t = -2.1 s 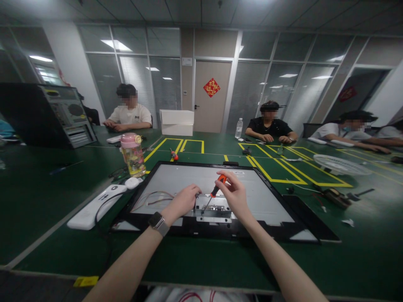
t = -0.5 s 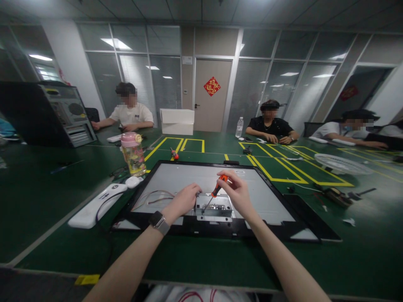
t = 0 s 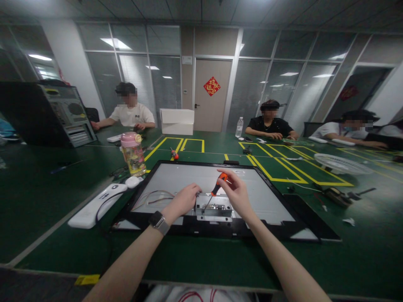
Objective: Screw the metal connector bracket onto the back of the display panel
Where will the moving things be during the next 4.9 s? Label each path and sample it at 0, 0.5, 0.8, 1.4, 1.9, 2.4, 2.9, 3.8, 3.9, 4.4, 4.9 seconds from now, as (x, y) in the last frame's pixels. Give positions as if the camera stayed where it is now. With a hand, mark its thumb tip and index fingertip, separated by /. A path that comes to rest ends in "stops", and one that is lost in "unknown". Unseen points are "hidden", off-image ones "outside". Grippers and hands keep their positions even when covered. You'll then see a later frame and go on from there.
right hand: (219, 179)/(218, 172) (221, 178)/(217, 169) (225, 177)/(218, 172) (220, 181)/(218, 177) (226, 177)/(220, 172) stops

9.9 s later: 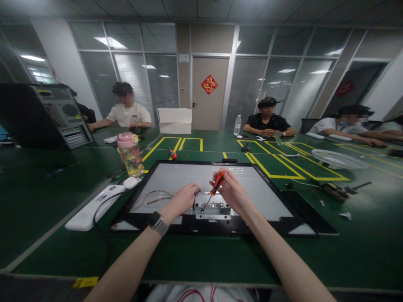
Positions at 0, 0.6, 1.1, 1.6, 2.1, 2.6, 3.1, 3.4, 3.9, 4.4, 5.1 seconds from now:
orange and black screwdriver: (213, 190) (212, 189) (212, 188) (212, 189) (227, 186) (230, 183) (230, 183) (229, 183) (224, 189) (225, 188) (229, 189)
right hand: (224, 173)/(222, 173) (221, 174)/(215, 168) (221, 176)/(215, 168) (220, 177)/(216, 169) (227, 174)/(230, 163) (226, 175)/(225, 168) (227, 175)/(227, 169) (225, 177)/(224, 172) (223, 174)/(220, 173) (230, 171)/(224, 169) (236, 174)/(234, 173)

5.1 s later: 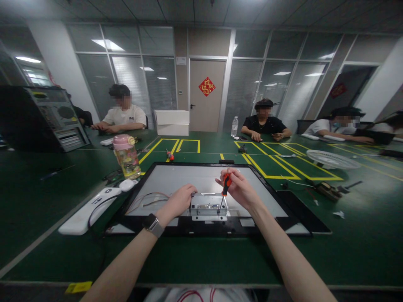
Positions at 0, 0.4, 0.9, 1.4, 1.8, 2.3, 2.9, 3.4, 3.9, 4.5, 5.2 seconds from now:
right hand: (231, 175)/(229, 174) (230, 174)/(226, 172) (228, 175)/(224, 170) (231, 172)/(228, 172) (231, 172)/(226, 169) (231, 172)/(226, 170) (230, 170)/(224, 167) (226, 179)/(224, 171) (228, 178)/(225, 170) (226, 175)/(225, 171) (231, 173)/(225, 167)

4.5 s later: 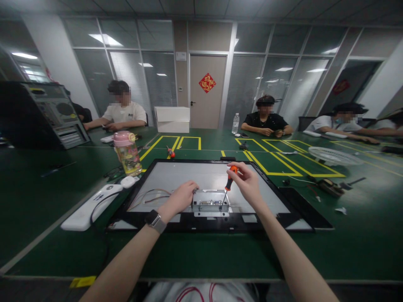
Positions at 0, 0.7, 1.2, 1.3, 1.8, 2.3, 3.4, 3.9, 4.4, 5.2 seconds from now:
right hand: (229, 171)/(228, 167) (233, 169)/(227, 163) (227, 172)/(225, 165) (231, 170)/(225, 163) (233, 169)/(227, 167) (231, 170)/(231, 167) (235, 167)/(231, 163) (236, 166)/(232, 163) (236, 166)/(231, 160) (235, 169)/(233, 169)

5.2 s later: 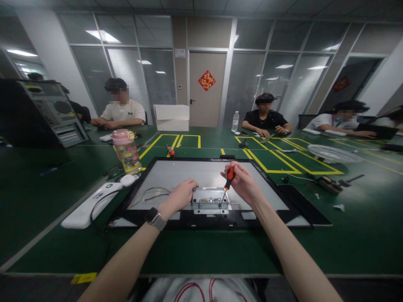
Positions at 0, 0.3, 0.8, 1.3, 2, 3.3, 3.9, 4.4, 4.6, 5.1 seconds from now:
right hand: (234, 167)/(232, 166) (235, 165)/(232, 166) (233, 167)/(231, 166) (227, 171)/(226, 165) (227, 170)/(229, 167) (236, 164)/(228, 163) (234, 165)/(228, 163) (226, 173)/(226, 168) (230, 169)/(226, 169) (234, 168)/(230, 166)

